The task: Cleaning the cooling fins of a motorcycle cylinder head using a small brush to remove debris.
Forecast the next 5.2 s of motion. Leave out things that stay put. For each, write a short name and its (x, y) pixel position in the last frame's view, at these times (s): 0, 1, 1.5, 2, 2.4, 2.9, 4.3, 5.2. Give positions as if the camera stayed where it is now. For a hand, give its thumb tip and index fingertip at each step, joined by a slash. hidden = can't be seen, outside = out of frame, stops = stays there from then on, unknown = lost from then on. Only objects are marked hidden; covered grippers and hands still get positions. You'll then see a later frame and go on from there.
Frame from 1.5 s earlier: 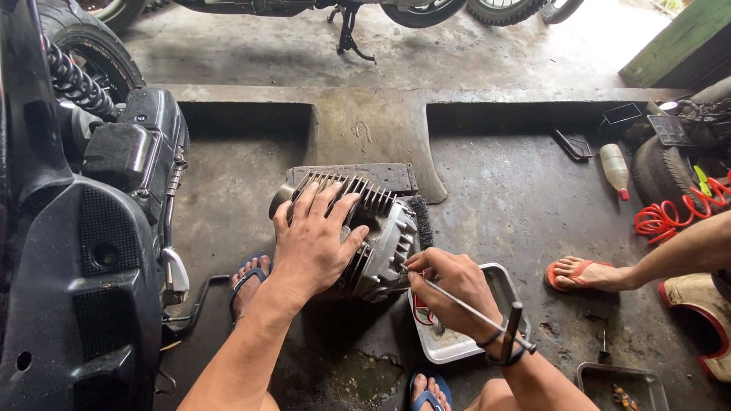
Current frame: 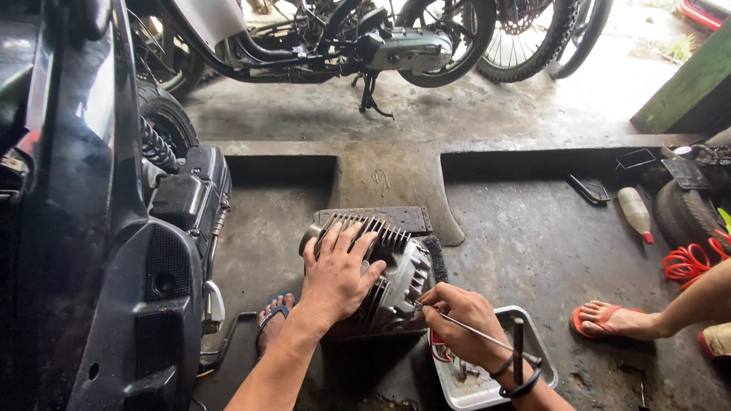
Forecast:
left hand: (380, 264)/(370, 235) (388, 306)/(387, 277) (390, 306)/(389, 277) (390, 310)/(389, 275) stops

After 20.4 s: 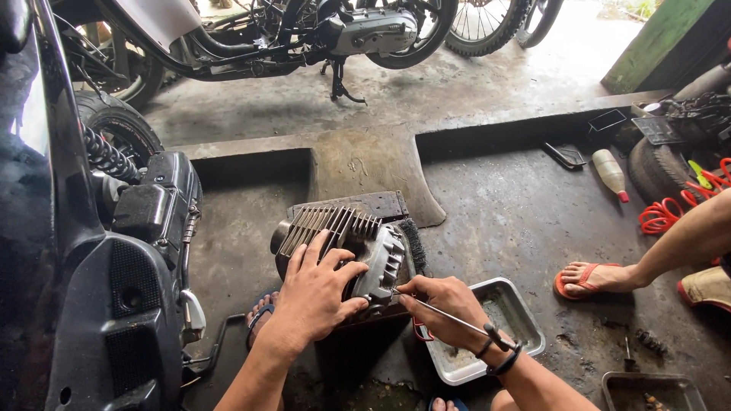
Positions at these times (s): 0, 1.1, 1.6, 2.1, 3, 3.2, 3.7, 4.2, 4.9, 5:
metal T-handle wrench: (461, 323) (465, 316) (464, 309) (463, 309) (465, 309) (461, 311) (461, 312) (459, 314) (447, 300) (447, 304)
right hand: (404, 301)/(404, 297) (406, 301)/(405, 297) (406, 292)/(405, 292) (405, 297)/(404, 297) (404, 294)/(403, 293) (403, 295)/(404, 295) (403, 290)/(403, 287) (402, 289)/(405, 291) stops

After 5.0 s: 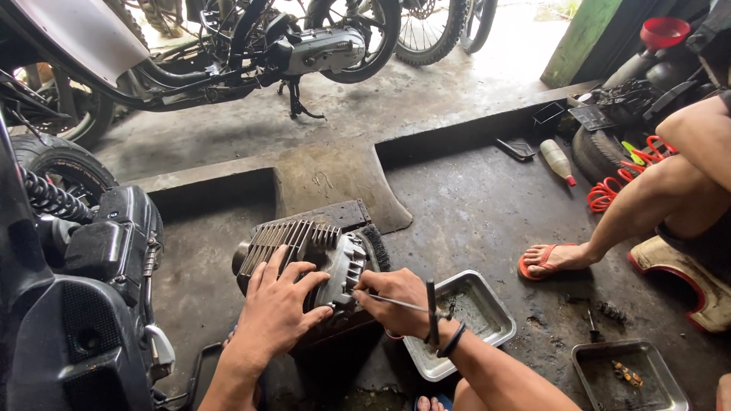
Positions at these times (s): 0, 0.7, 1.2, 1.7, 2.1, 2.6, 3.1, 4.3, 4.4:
metal T-handle wrench: (408, 306) (408, 299) (412, 298) (419, 291) (416, 300) (418, 295) (418, 297) (421, 301) (423, 304)

